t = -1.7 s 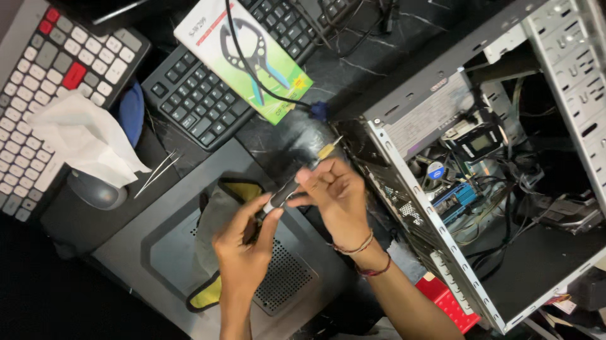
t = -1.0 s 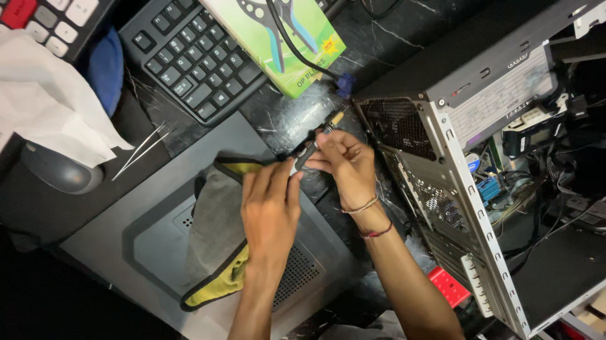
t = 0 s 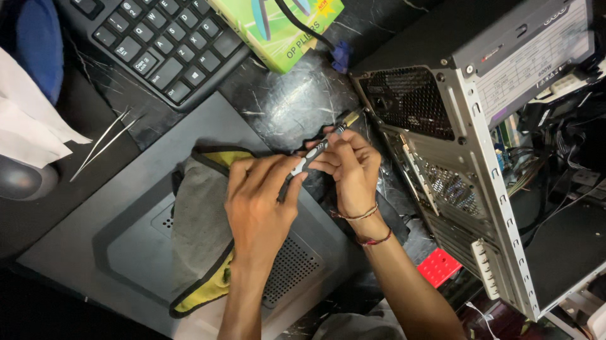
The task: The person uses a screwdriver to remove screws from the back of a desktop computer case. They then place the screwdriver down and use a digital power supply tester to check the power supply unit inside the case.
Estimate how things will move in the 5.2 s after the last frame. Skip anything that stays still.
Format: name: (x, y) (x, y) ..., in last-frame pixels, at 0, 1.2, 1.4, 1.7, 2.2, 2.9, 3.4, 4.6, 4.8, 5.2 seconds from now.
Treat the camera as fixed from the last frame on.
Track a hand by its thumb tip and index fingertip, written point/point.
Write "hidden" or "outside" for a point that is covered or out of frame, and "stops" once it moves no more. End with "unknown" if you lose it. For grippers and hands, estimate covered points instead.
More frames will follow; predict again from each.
black and grey screwdriver with yellow tip: (318, 150) (313, 141) (312, 137) (309, 134) (316, 122) (315, 124) (313, 116) (318, 105) stops
left hand: (305, 169)/(300, 159) (296, 165)/(290, 154) (294, 162)/(288, 152) (295, 155)/(287, 146) (294, 144)/(295, 145) (294, 157)/(296, 147) (307, 142)/(292, 125) (298, 127)/(290, 106) (301, 130)/(295, 114) (299, 132)/(293, 118)
right hand: (332, 135)/(323, 133) (323, 127)/(315, 121) (323, 125)/(315, 117) (323, 118)/(314, 111) (310, 116)/(315, 116) (324, 115)/(314, 104) (315, 107)/(308, 102) (330, 96)/(318, 91) stops

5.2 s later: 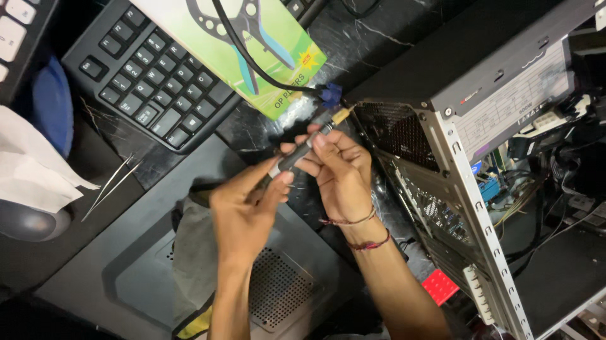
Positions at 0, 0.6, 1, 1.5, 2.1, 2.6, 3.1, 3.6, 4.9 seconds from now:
black and grey screwdriver with yellow tip: (305, 148) (308, 144) (306, 144) (307, 143) (306, 143) (309, 172) (324, 183) (329, 183) (329, 181)
left hand: (288, 173)/(283, 159) (276, 163)/(290, 169) (286, 167)/(280, 148) (283, 168)/(289, 169) (288, 169)/(280, 150) (295, 203)/(293, 193) (309, 209)/(302, 192) (312, 210)/(306, 193) (313, 206)/(304, 190)
right hand: (315, 134)/(307, 133) (318, 135)/(309, 135) (322, 137)/(308, 127) (312, 133)/(308, 141) (318, 134)/(306, 124) (317, 162)/(310, 161) (334, 174)/(326, 173) (338, 175)/(329, 171) (337, 167)/(331, 161)

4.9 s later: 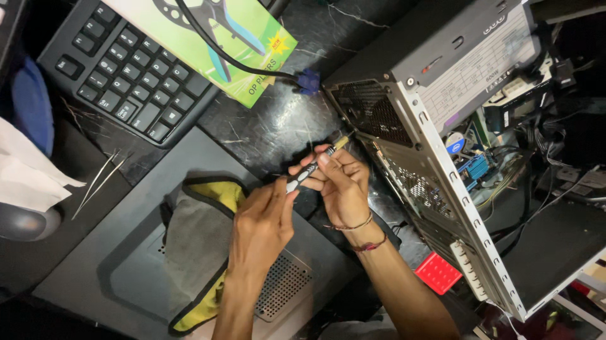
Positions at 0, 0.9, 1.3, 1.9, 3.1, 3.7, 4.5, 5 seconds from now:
black and grey screwdriver with yellow tip: (312, 167) (346, 199) (347, 200) (348, 199) (345, 199) (346, 202) (344, 204) (348, 198)
left hand: (298, 192)/(288, 178) (317, 233)/(310, 212) (318, 235)/(319, 216) (304, 239)/(310, 213) (320, 241)/(314, 215) (325, 236)/(316, 206) (309, 237)/(307, 215) (317, 229)/(316, 207)
right hand: (320, 153)/(314, 148) (350, 193)/(349, 182) (356, 190)/(351, 186) (367, 198)/(353, 178) (355, 189)/(349, 186) (358, 193)/(348, 185) (347, 203)/(337, 186) (353, 194)/(345, 181)

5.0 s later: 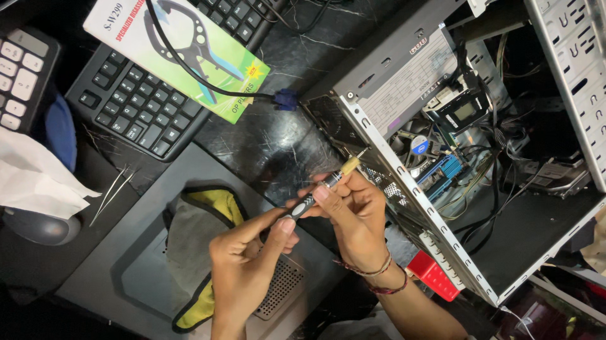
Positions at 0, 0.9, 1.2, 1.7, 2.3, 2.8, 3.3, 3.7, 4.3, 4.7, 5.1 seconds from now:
black and grey screwdriver with yellow tip: (315, 195) (317, 193) (303, 196) (284, 161) (288, 149) (279, 150) (271, 156) (268, 152) (270, 146) stops
left hand: (288, 222)/(290, 205) (297, 221)/(290, 201) (280, 226)/(280, 207) (258, 193)/(260, 170) (249, 179)/(270, 198) (259, 182)/(246, 163) (253, 193)/(250, 173) (253, 171)/(245, 163) (252, 164)/(249, 154) stops
right hand: (318, 192)/(313, 181) (324, 190)/(315, 178) (303, 193)/(300, 183) (284, 153)/(286, 156) (286, 150)/(295, 161) (288, 146)/(278, 135) (271, 156)/(266, 144) (271, 143)/(275, 154) (275, 137)/(277, 136) stops

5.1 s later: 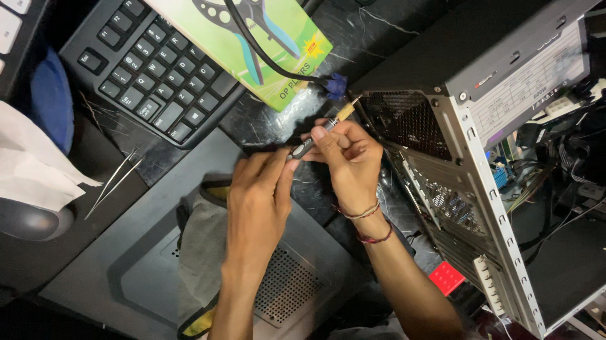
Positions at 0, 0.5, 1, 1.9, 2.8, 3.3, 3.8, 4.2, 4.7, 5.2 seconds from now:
black and grey screwdriver with yellow tip: (315, 138) (314, 136) (314, 137) (310, 131) (337, 176) (338, 174) (339, 175) (338, 176) (342, 189) (365, 257)
left hand: (295, 161)/(293, 147) (292, 160)/(289, 145) (291, 158)/(288, 141) (293, 152)/(286, 137) (325, 200)/(311, 192) (325, 199)/(310, 187) (320, 193)/(312, 185) (327, 193)/(314, 185) (327, 212)/(318, 200) (365, 279)/(359, 264)
right hand: (317, 129)/(315, 130) (317, 127)/(315, 127) (317, 125)/(315, 131) (319, 116)/(310, 114) (339, 164)/(342, 178) (339, 162)/(345, 181) (340, 158)/(350, 176) (341, 156)/(335, 162) (331, 175)/(329, 181) (355, 250)/(352, 227)

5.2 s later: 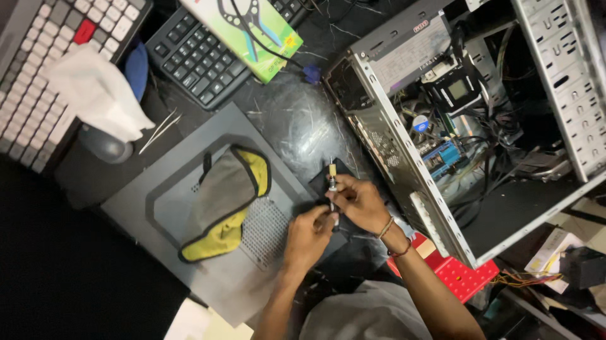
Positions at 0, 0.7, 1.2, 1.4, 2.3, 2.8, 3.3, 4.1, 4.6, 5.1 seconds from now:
black and grey screwdriver with yellow tip: (333, 194) (315, 187) (314, 177) (317, 176) (317, 176) (317, 176) (317, 176) (317, 176) hidden hidden
black power cable: hidden (328, 3) (328, 3) (328, 3) (328, 3) (328, 3) (328, 3) (328, 3) outside outside
left hand: (335, 217)/(333, 209) (326, 204)/(315, 191) (323, 201)/(323, 199) (329, 208)/(334, 208) (434, 258)/(440, 250) (458, 216)/(456, 208) (411, 198)/(414, 189) outside outside outside
right hand: (329, 195)/(330, 181) (334, 194)/(333, 184) (334, 193)/(334, 192) (343, 199)/(341, 189) (507, 240)/(513, 224) (546, 185)/(533, 197) (493, 175)/(486, 170) (524, 17)/(514, 7) outside outside

